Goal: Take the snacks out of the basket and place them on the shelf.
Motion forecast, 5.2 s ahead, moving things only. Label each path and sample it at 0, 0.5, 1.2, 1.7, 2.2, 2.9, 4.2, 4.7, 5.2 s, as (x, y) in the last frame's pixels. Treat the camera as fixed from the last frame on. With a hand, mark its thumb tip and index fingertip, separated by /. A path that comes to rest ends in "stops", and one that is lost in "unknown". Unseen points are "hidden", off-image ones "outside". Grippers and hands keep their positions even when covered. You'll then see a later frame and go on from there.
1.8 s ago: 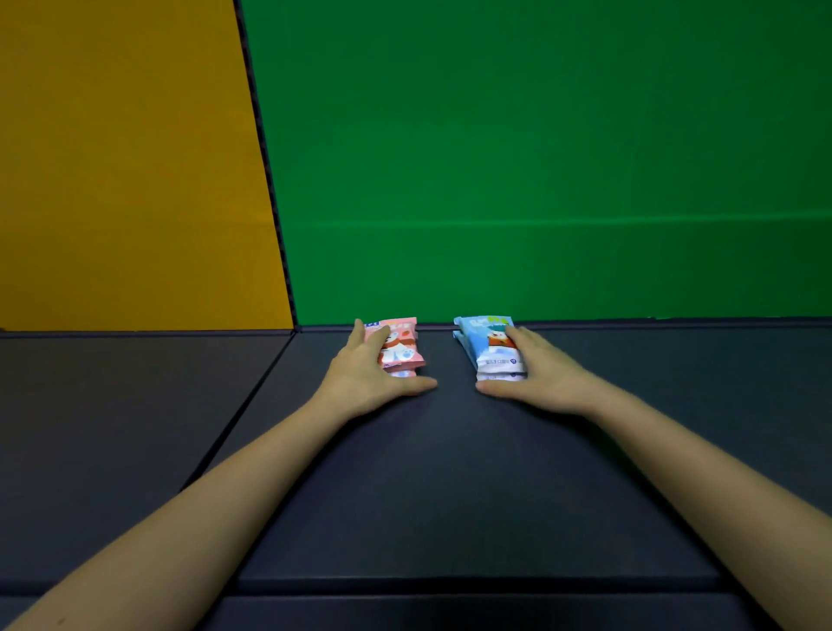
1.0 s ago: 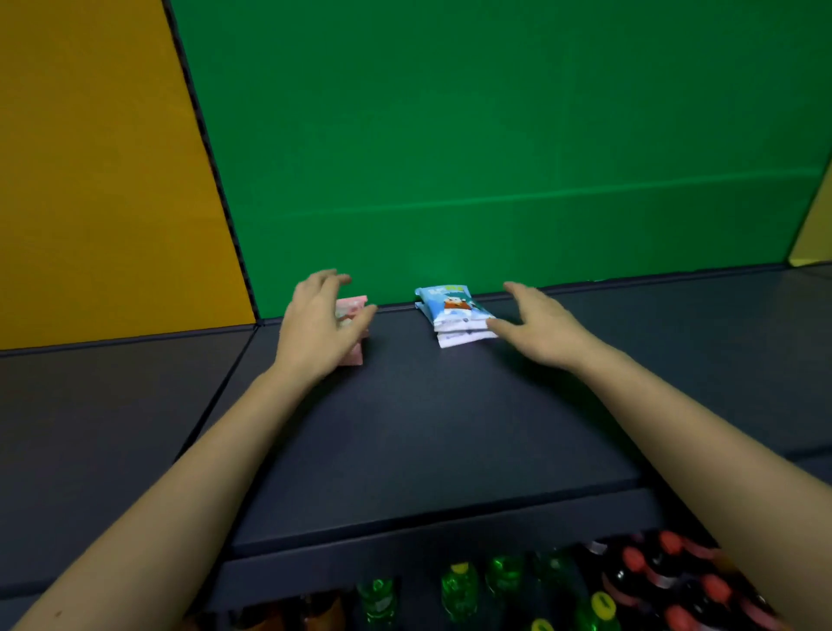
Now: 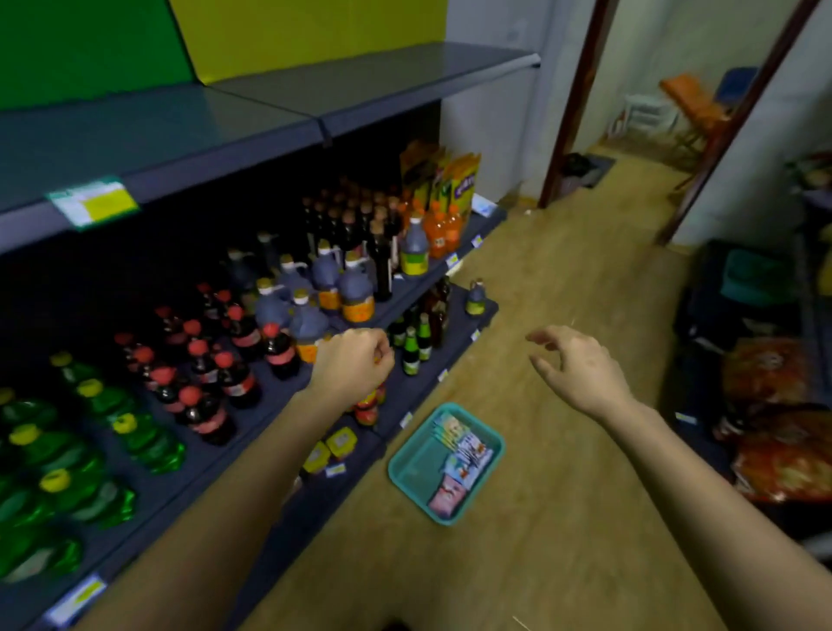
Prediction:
stack of pink snack packets: (447, 497) (447, 497) (447, 497) (447, 497) (448, 498) (452, 491) (334, 338) outside outside
stack of blue snack packets: (459, 471) (459, 471) (459, 471) (459, 471) (459, 473) (460, 472) (381, 269) (3, 310) outside
left hand: (391, 344)/(382, 348) (422, 358)/(418, 363) (435, 433)/(432, 435) (448, 486)/(438, 489) (447, 503)/(441, 502) (452, 496)/(442, 489) (316, 357)/(320, 351) outside outside
right hand: (531, 356)/(527, 338) (534, 347)/(526, 339) (475, 407)/(470, 408) (457, 464)/(455, 455) (455, 477)/(457, 476) (455, 476)/(454, 472) (364, 267)/(343, 265) outside outside

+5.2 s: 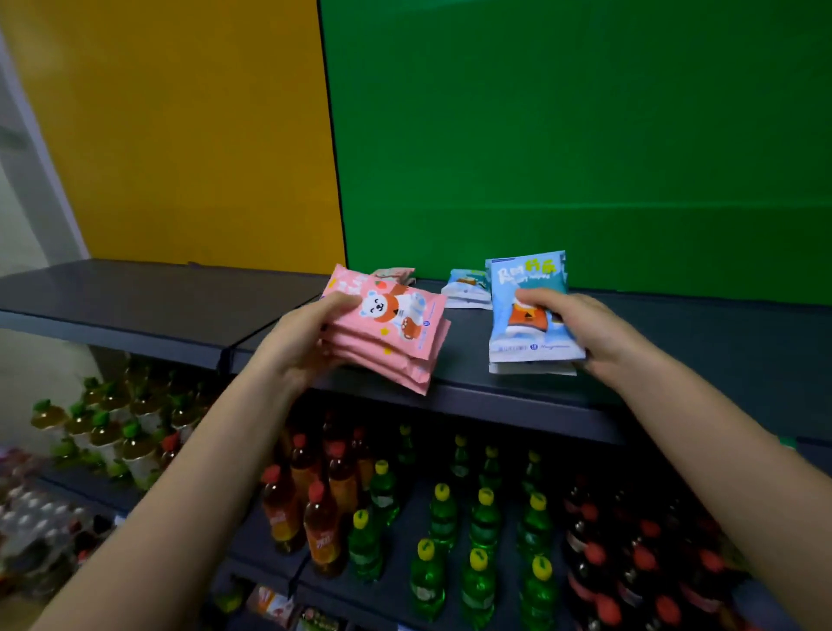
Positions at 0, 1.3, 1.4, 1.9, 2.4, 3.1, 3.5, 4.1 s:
stack of pink snack packets: (394, 276) (394, 276) (370, 285) (365, 280) (365, 280) (365, 280) (365, 280) hidden
stack of pink snack packets: (385, 325) (424, 276) (413, 277) (411, 278) (413, 272) (413, 272) (413, 272) hidden
stack of blue snack packets: (532, 312) (514, 280) (515, 280) (517, 286) (511, 283) (512, 282) (512, 282) hidden
left hand: (360, 303)/(364, 308) (429, 262)/(425, 267) (421, 264)/(418, 267) (416, 255)/(414, 242) (425, 281)/(428, 255) (422, 266)/(429, 257) (587, 321)/(594, 318) outside
right hand: (515, 296)/(510, 311) (509, 273)/(509, 284) (508, 274)/(509, 287) (511, 272)/(518, 287) (496, 282)/(529, 261) (524, 298)/(555, 266) (717, 369)/(726, 344) unknown

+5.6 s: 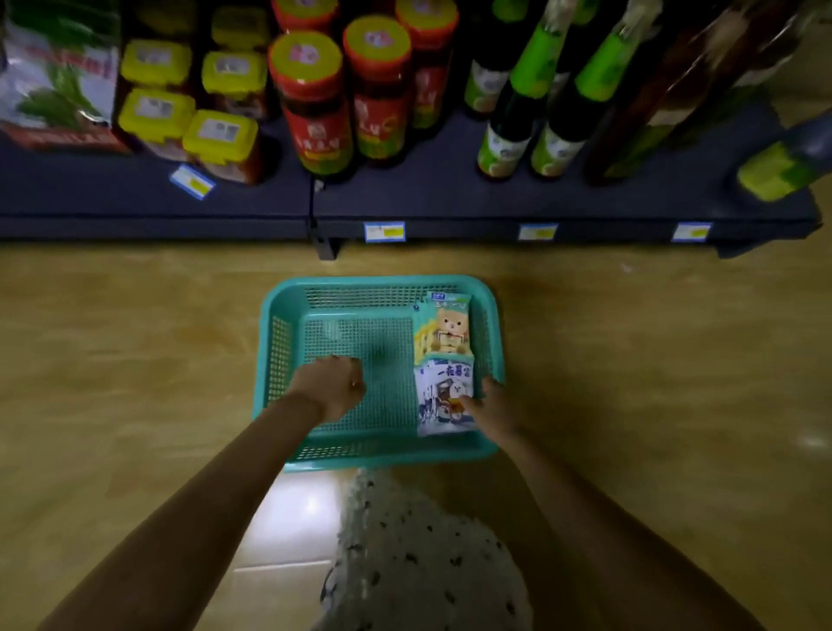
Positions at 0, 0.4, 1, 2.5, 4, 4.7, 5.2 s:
stack of white cartoon snack packets: (428, 399) (428, 399) (447, 399) hidden hidden hidden hidden
stack of white cartoon snack packets: (451, 396) (446, 395) (493, 390) hidden hidden hidden hidden
left hand: (364, 376)/(357, 378) (403, 390)/(396, 395) (467, 396)/(434, 400) unknown
right hand: (458, 393)/(471, 393) (420, 394)/(454, 384) (474, 380)/(504, 371) unknown

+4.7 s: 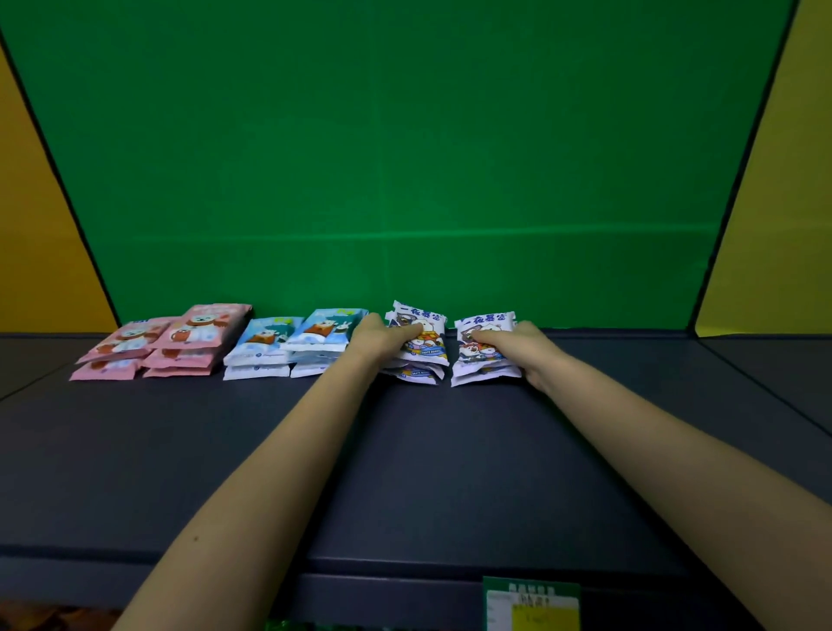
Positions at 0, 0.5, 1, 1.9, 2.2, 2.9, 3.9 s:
stack of white cartoon snack packets: (485, 347) (470, 352) (467, 349) (462, 344) stops
left hand: (426, 323)/(397, 335) (400, 312)/(393, 300) (524, 360)/(518, 360) outside outside outside outside
right hand: (471, 333)/(484, 342) (470, 321)/(502, 327) (621, 390)/(611, 372) unknown

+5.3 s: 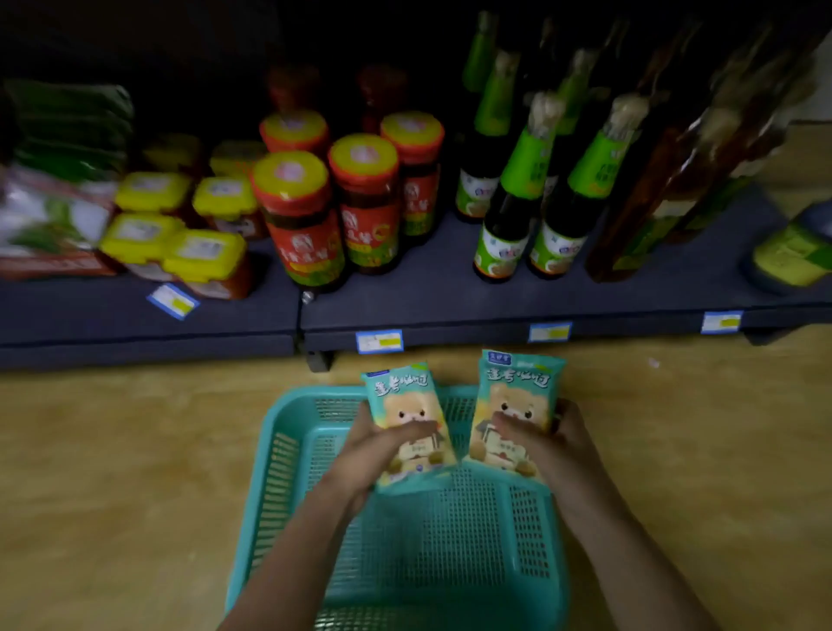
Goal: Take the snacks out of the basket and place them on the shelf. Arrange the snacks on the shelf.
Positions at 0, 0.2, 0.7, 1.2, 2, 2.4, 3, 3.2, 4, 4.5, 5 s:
stack of teal bear snack packets: (408, 427) (295, 332) hidden hidden hidden hidden hidden hidden hidden hidden hidden
stack of teal bear snack packets: (515, 416) (566, 295) hidden hidden hidden hidden hidden hidden hidden hidden hidden
left hand: (438, 432)/(410, 404) (330, 331)/(327, 317) unknown
right hand: (490, 420)/(515, 404) (515, 291)/(554, 267) unknown

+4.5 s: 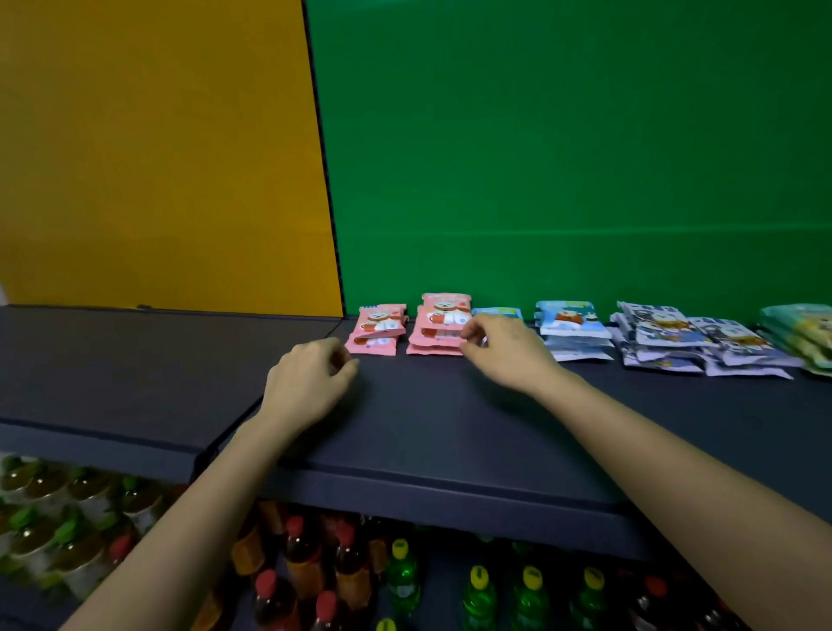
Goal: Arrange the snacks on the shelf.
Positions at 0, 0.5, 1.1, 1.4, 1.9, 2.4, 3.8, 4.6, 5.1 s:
pink bear snack packet: (380, 320) (380, 320) (389, 320) (375, 287) (364, 385) (358, 379) (354, 380) (339, 381) (339, 381)
pink bear snack packet: (445, 312) (445, 312) (437, 311) (430, 282) (413, 379) (411, 376) (423, 379) stops
left hand: (354, 353)/(347, 360) (385, 311)/(362, 304) (404, 316)/(372, 303) (386, 282)/(359, 272) (369, 374)/(372, 348) (356, 378)/(374, 351) (370, 361)/(376, 326) (393, 330)/(399, 332) (527, 314)/(489, 318)
right hand: (463, 340)/(459, 334) (433, 299)/(461, 294) (420, 306)/(458, 301) (419, 289)/(440, 266) (391, 370)/(418, 348) (395, 376)/(404, 346) (421, 352)/(436, 331) (474, 326)/(475, 321) (534, 306)/(574, 304)

